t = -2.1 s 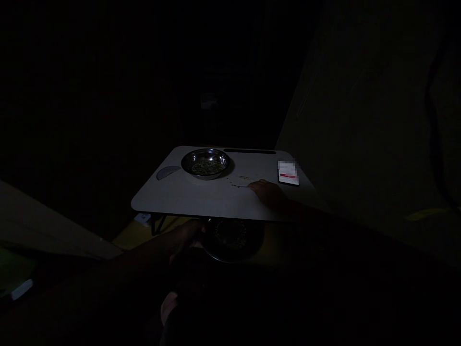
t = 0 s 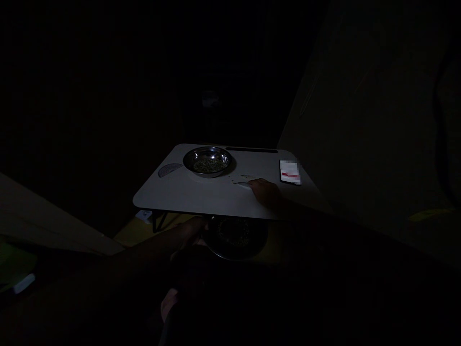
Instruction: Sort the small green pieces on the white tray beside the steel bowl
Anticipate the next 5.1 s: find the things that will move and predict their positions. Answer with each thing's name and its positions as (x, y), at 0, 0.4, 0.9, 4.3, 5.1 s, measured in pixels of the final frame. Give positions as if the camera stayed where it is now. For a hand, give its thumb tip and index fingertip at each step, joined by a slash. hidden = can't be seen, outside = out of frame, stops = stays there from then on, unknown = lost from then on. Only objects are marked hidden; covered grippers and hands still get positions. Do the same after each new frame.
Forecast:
right hand: (254, 188)/(247, 186) (253, 191)/(246, 189) (253, 189)/(245, 185) (250, 191)/(243, 189) (245, 193)/(242, 192)

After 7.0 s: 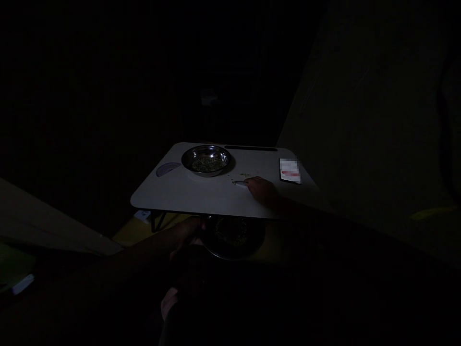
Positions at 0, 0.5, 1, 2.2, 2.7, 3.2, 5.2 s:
small knife: (242, 183) (240, 182) (240, 184) (224, 212) (228, 203) (238, 183) (240, 179)
right hand: (248, 185)/(244, 184) (246, 185)/(241, 183) (246, 186)/(241, 185) (234, 217)/(227, 215) (236, 209)/(230, 207) (244, 187)/(239, 185) (247, 183)/(244, 182)

